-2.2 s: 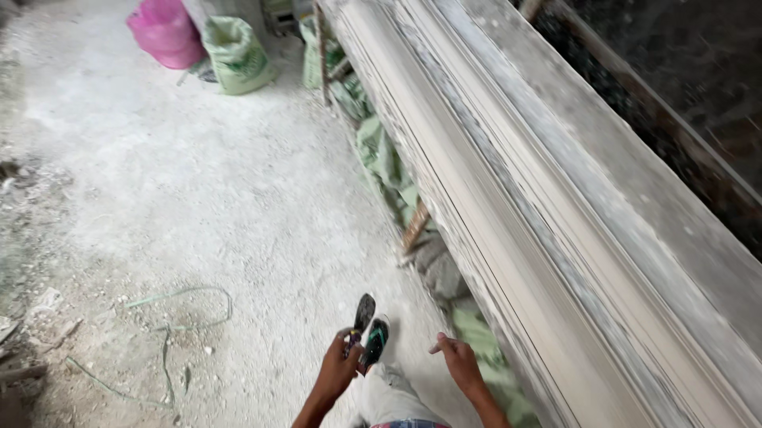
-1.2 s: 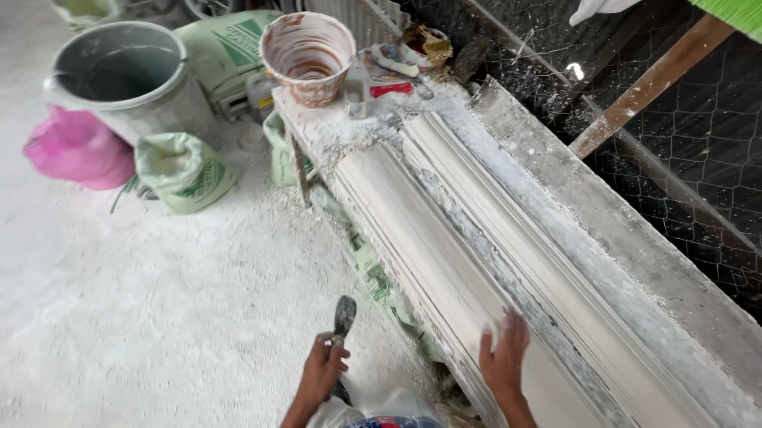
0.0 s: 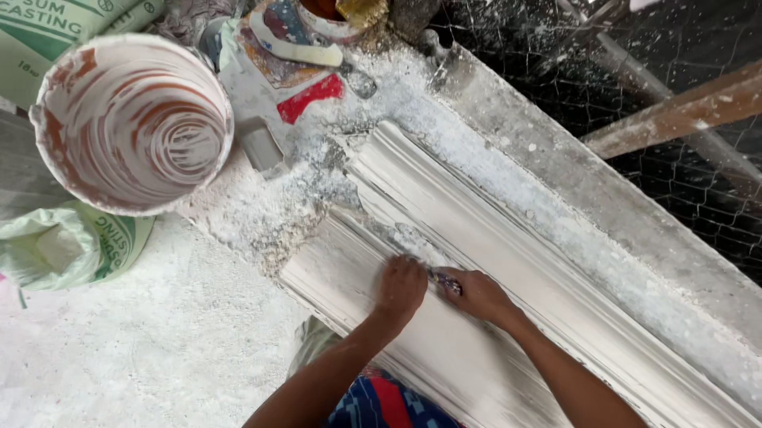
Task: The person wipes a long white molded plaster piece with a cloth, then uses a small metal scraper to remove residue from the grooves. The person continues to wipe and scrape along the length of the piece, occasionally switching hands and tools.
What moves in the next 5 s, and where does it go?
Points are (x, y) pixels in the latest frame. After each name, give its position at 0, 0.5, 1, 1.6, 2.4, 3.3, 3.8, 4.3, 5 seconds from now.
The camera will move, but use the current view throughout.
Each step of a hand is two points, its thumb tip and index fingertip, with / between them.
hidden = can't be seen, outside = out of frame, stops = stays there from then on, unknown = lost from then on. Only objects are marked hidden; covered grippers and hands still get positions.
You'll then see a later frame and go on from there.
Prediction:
small metal scraper: (436, 277) (382, 243) (259, 235) (225, 296) (398, 243) (407, 263) (399, 246) (396, 256) (502, 337)
left hand: (414, 271)/(411, 265) (358, 246)/(361, 227) (266, 254)/(264, 223) (230, 305)/(230, 280) (383, 240)/(393, 244) (394, 264)/(400, 266) (391, 248)/(400, 251) (397, 261)/(406, 263) (496, 333)/(496, 330)
right hand: (436, 288)/(428, 267) (387, 257)/(381, 233) (347, 299)/(346, 267) (432, 323)/(443, 305) (511, 395)/(549, 413) (527, 409)/(545, 413) (539, 411)/(554, 417) (532, 415)/(554, 417) (534, 418)/(553, 420)

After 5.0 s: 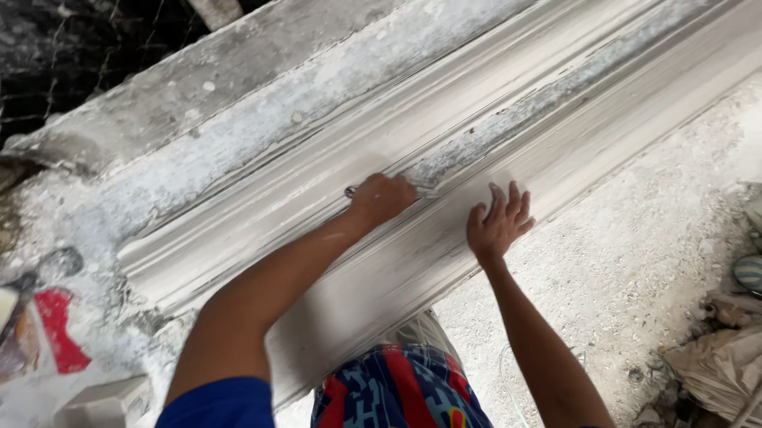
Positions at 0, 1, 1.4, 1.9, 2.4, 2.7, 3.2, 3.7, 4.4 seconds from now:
small metal scraper: (405, 191) (497, 125) (522, 113) (663, 17) outside outside outside outside outside
left hand: (398, 196)/(397, 194) (500, 131)/(496, 130) (530, 115)/(521, 111) (664, 25)/(661, 29) outside outside outside outside outside
right hand: (485, 199)/(495, 180) (574, 157)/(596, 136) (602, 119)/(632, 93) (633, 156)/(623, 137) outside outside outside outside outside

